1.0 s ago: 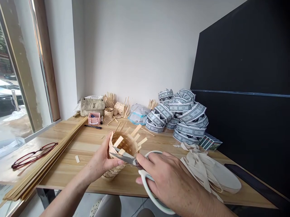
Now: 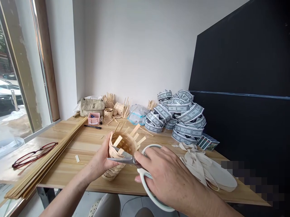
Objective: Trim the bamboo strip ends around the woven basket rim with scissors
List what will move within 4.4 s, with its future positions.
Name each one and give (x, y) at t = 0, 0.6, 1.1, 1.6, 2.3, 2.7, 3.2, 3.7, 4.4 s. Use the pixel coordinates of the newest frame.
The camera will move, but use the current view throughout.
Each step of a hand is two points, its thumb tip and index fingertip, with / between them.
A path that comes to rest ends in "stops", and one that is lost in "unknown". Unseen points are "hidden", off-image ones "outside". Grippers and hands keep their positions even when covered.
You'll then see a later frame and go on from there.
left hand: (125, 161)/(119, 130) (129, 160)/(119, 133) (128, 163)/(120, 132) (128, 163)/(122, 136) (120, 158)/(108, 129) (123, 159)/(112, 132) (124, 161)/(111, 133) (124, 162)/(112, 133) (120, 159)/(112, 130)
right hand: (138, 175)/(139, 165) (139, 175)/(139, 165) (140, 175)/(140, 165) (141, 172)/(140, 164) (141, 175)/(139, 164) (136, 175)/(136, 167) (134, 174)/(133, 166) (135, 175)/(133, 166) (137, 173)/(136, 166)

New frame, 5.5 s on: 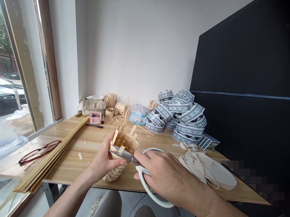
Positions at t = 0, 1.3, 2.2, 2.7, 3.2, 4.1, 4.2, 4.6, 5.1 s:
small woven bamboo basket: (120, 156) (113, 155) (112, 152) (111, 154) (108, 154) (114, 155) (114, 156) (116, 157) (118, 157)
white-handled scissors: (139, 163) (148, 157) (130, 145) (131, 145) (138, 159) (137, 160) (139, 161) (136, 162) (136, 162)
left hand: (127, 160)/(118, 131) (121, 154)/(108, 128) (117, 148)/(104, 131) (113, 150)/(103, 130) (116, 152)/(102, 125) (120, 159)/(106, 130) (120, 159)/(108, 130) (122, 161)/(109, 131) (126, 162)/(113, 131)
right hand: (138, 172)/(138, 165) (143, 163)/(144, 157) (122, 143)/(126, 137) (123, 145)/(125, 137) (134, 167)/(131, 155) (135, 171)/(132, 157) (137, 171)/(133, 157) (133, 173)/(135, 161) (133, 172)/(136, 161)

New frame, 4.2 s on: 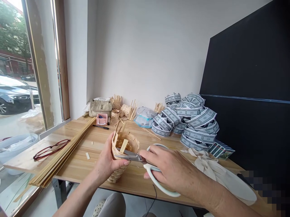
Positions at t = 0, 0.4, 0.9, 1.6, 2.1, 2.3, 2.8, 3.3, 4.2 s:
white-handled scissors: (146, 163) (144, 164) (144, 164) (147, 162) (149, 166) (152, 167) (147, 166) (148, 166) (152, 168)
left hand: (128, 160)/(115, 131) (130, 163)/(116, 132) (134, 164)/(120, 132) (131, 163)/(115, 130) (126, 159)/(118, 130) (129, 160)/(119, 132) (133, 163)/(118, 134) (135, 165)/(120, 134) (130, 162)/(116, 132)
right hand: (145, 174)/(141, 159) (141, 176)/(142, 164) (141, 175)/(144, 164) (144, 171)/(145, 162) (147, 176)/(145, 166) (151, 175)/(148, 166) (143, 176)/(145, 167) (144, 178)/(147, 168) (150, 178)/(148, 169)

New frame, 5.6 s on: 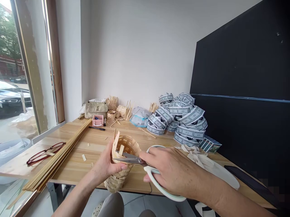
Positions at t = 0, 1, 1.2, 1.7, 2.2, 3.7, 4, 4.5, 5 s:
small woven bamboo basket: (121, 163) (124, 164) (124, 164) (116, 153) (116, 158) (122, 158) (123, 159) (125, 159) (127, 160)
white-handled scissors: (146, 165) (147, 169) (147, 169) (153, 162) (137, 146) (146, 159) (146, 162) (149, 164) (151, 167)
left hand: (129, 164)/(122, 136) (131, 166)/(123, 137) (132, 167)/(122, 135) (123, 155)/(105, 129) unknown
right hand: (145, 176)/(147, 166) (144, 179)/(146, 169) (145, 179)/(147, 169) (147, 170)/(145, 159) (127, 142)/(129, 144) (143, 168)/(142, 156) (141, 171)/(144, 160) (145, 170)/(148, 164) (146, 174)/(150, 166)

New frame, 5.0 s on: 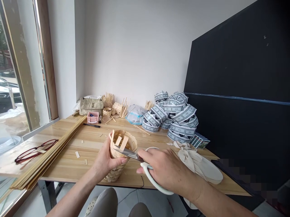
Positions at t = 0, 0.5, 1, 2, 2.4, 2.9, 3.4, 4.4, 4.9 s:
small woven bamboo basket: (120, 156) (120, 155) (120, 156) (116, 154) (117, 156) (114, 154) (116, 153) (116, 152) (114, 153)
white-handled scissors: (143, 162) (140, 157) (140, 158) (144, 163) (144, 161) (144, 160) (143, 160) (143, 156) (139, 157)
left hand: (128, 157)/(118, 131) (129, 157)/(118, 131) (129, 157)/(117, 131) (123, 156)/(106, 129) (119, 154)/(115, 133) (120, 153)/(110, 130) (122, 154)/(113, 131) (124, 151)/(116, 129) (121, 153)/(107, 127)
right hand: (138, 169)/(142, 161) (136, 166)/(139, 156) (134, 168)/(137, 157) (140, 171)/(139, 159) (139, 170)/(138, 158) (140, 170)/(143, 164) (138, 170)/(140, 162) (139, 164)/(143, 160) (134, 165)/(137, 158)

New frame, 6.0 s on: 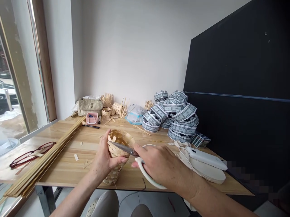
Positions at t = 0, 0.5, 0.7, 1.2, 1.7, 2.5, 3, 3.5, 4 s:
small woven bamboo basket: (117, 157) (117, 160) (117, 159) (118, 157) (118, 155) (121, 154) (120, 154) (112, 155) (111, 155)
white-handled scissors: (138, 157) (142, 160) (144, 160) (142, 160) (137, 155) (140, 157) (139, 157) (146, 153) (132, 151)
left hand: (126, 158)/(110, 129) (120, 154)/(113, 133) (121, 154)/(113, 132) (121, 156)/(110, 132) (123, 155)/(108, 130) (126, 156)/(112, 130) (126, 156)/(112, 130) (114, 151)/(100, 128) (114, 153)/(104, 130)
right hand: (133, 163)/(137, 154) (135, 169)/(140, 160) (137, 169)/(141, 160) (137, 168)/(140, 159) (131, 163)/(134, 149) (134, 164)/(138, 154) (134, 162)/(138, 154) (138, 154)/(141, 151) (124, 154)/(129, 153)

